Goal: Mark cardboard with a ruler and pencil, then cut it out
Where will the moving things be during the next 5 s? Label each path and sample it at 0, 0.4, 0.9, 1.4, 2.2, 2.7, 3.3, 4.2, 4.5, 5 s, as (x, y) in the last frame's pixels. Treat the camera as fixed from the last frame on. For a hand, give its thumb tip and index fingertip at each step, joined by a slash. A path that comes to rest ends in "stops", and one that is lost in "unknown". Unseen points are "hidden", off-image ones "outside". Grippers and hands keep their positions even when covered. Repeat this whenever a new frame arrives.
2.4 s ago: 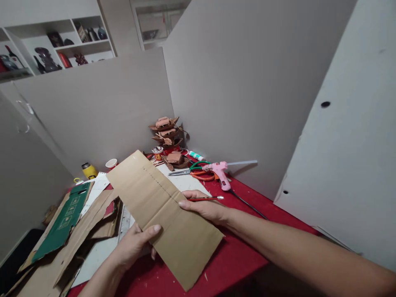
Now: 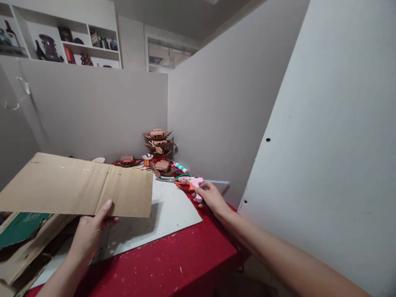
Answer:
marked brown cardboard sheet: (79, 187) (82, 187) (89, 188) (91, 187) (95, 186) (87, 189) (98, 196) (108, 206) stops
pink hot glue gun: (196, 186) (196, 184) (202, 182) (205, 179) (209, 197) stops
orange and green scissors: (176, 180) (176, 180) (176, 180) (176, 180) (177, 181) (176, 181) (182, 159) (142, 193) (148, 188) (154, 187)
left hand: (113, 201)/(114, 206) (115, 201)/(114, 205) (121, 206)/(117, 207) unknown
right hand: (192, 187)/(198, 185) (197, 184)/(192, 185) (210, 177)/(210, 178) (216, 171)/(212, 174) (186, 188)/(185, 186) (180, 186)/(181, 182) (173, 168)/(176, 166) (138, 204)/(146, 200) (145, 198)/(151, 195) (152, 196)/(156, 191)

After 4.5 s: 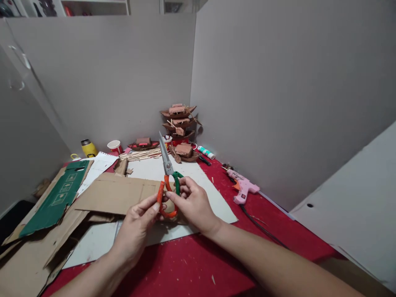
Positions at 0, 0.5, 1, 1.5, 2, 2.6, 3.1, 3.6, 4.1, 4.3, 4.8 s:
orange and green scissors: (168, 177) (174, 173) (167, 181) (164, 183) (161, 185) (160, 185) (162, 184) (164, 181) (158, 188) (157, 189) (165, 195)
left hand: (163, 205)/(165, 193) (170, 187)/(167, 185) (165, 189)/(169, 192) (159, 193)/(163, 199) (157, 193)/(159, 192) (156, 194)/(158, 195) (157, 194)/(160, 195) (160, 204)/(164, 207) (158, 194)/(163, 196) (156, 192)/(160, 205) (158, 193)/(158, 212)
right hand: (166, 193)/(173, 188) (175, 189)/(179, 183) (172, 195)/(175, 187) (169, 197)/(172, 189) (165, 198)/(169, 191) (164, 200)/(168, 190) (166, 199)/(169, 191) (168, 196)/(172, 192) (163, 202)/(161, 195) (169, 194)/(166, 201) (169, 192)/(170, 198)

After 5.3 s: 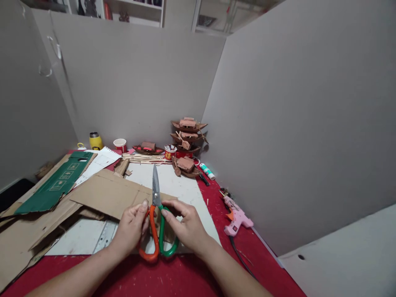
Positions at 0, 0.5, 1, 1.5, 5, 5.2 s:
marked brown cardboard sheet: (120, 197) (120, 197) (120, 197) (120, 197) (110, 168) (111, 168)
orange and green scissors: (157, 208) (163, 216) (162, 219) (148, 198) hidden (169, 213)
left hand: (149, 201)/(146, 225) (147, 201)/(158, 223) (153, 208)/(152, 235) (145, 204)/(146, 208) (154, 179)/(159, 193) (154, 179)/(160, 193)
right hand: (164, 211)/(159, 206) (174, 206)/(167, 202) (154, 226)/(150, 223) (149, 235)/(148, 215) unknown

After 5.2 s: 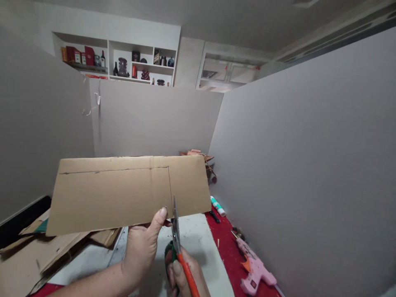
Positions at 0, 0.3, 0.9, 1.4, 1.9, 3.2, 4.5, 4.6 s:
marked brown cardboard sheet: (131, 193) (131, 192) (133, 194) (136, 194) (140, 195) (142, 194) (140, 198) (140, 198)
orange and green scissors: (177, 247) (178, 248) (179, 247) (181, 248) hidden (185, 243) stops
left hand: (165, 208)/(169, 223) (165, 208)/(168, 223) (166, 208)/(165, 228) (169, 211)/(170, 232) (171, 214)/(170, 235) (165, 210)/(167, 236) unknown
right hand: (172, 259)/(165, 265) (171, 260)/(167, 270) (174, 259)/(165, 266) (176, 261)/(167, 274) unknown

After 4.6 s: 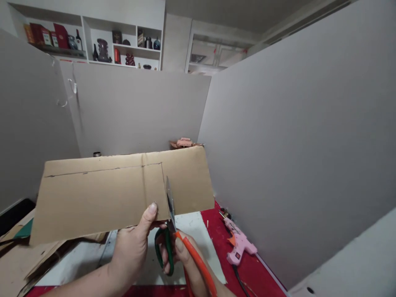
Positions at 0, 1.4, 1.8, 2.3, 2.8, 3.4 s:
marked brown cardboard sheet: (124, 193) (122, 198) (110, 202) (95, 185) (97, 171) (103, 170)
orange and green scissors: (173, 229) (176, 228) (174, 226) (170, 231) (177, 226) (179, 220)
left hand: (156, 203)/(162, 225) (154, 206)/(160, 233) (154, 205)/(158, 229) (141, 191)/(147, 202) (148, 188)/(149, 202) (151, 196)/(150, 199)
right hand: (173, 237)/(160, 247) (175, 240)/(166, 255) (177, 236)/(164, 250) (178, 244)/(162, 256) (188, 234)/(168, 251) (191, 221)/(169, 248)

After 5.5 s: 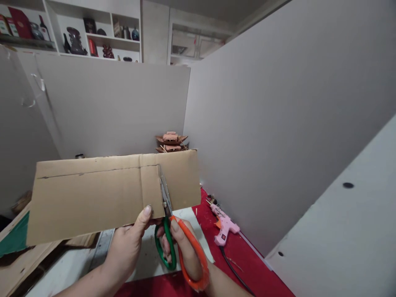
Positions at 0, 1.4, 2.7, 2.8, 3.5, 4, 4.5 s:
marked brown cardboard sheet: (116, 196) (116, 199) (65, 152) (70, 155) (102, 174) (105, 169) (107, 171)
orange and green scissors: (168, 213) (172, 216) (166, 214) (162, 221) (152, 231) (150, 228) (153, 225)
left hand: (149, 207)/(157, 224) (154, 212)/(165, 230) (101, 180)/(98, 183) unknown
right hand: (171, 219)/(158, 236) (172, 224)/(161, 239) (176, 213)/(160, 246) (173, 218)/(159, 253) (161, 230)/(151, 268) (162, 223)/(144, 265) (159, 231)/(146, 246)

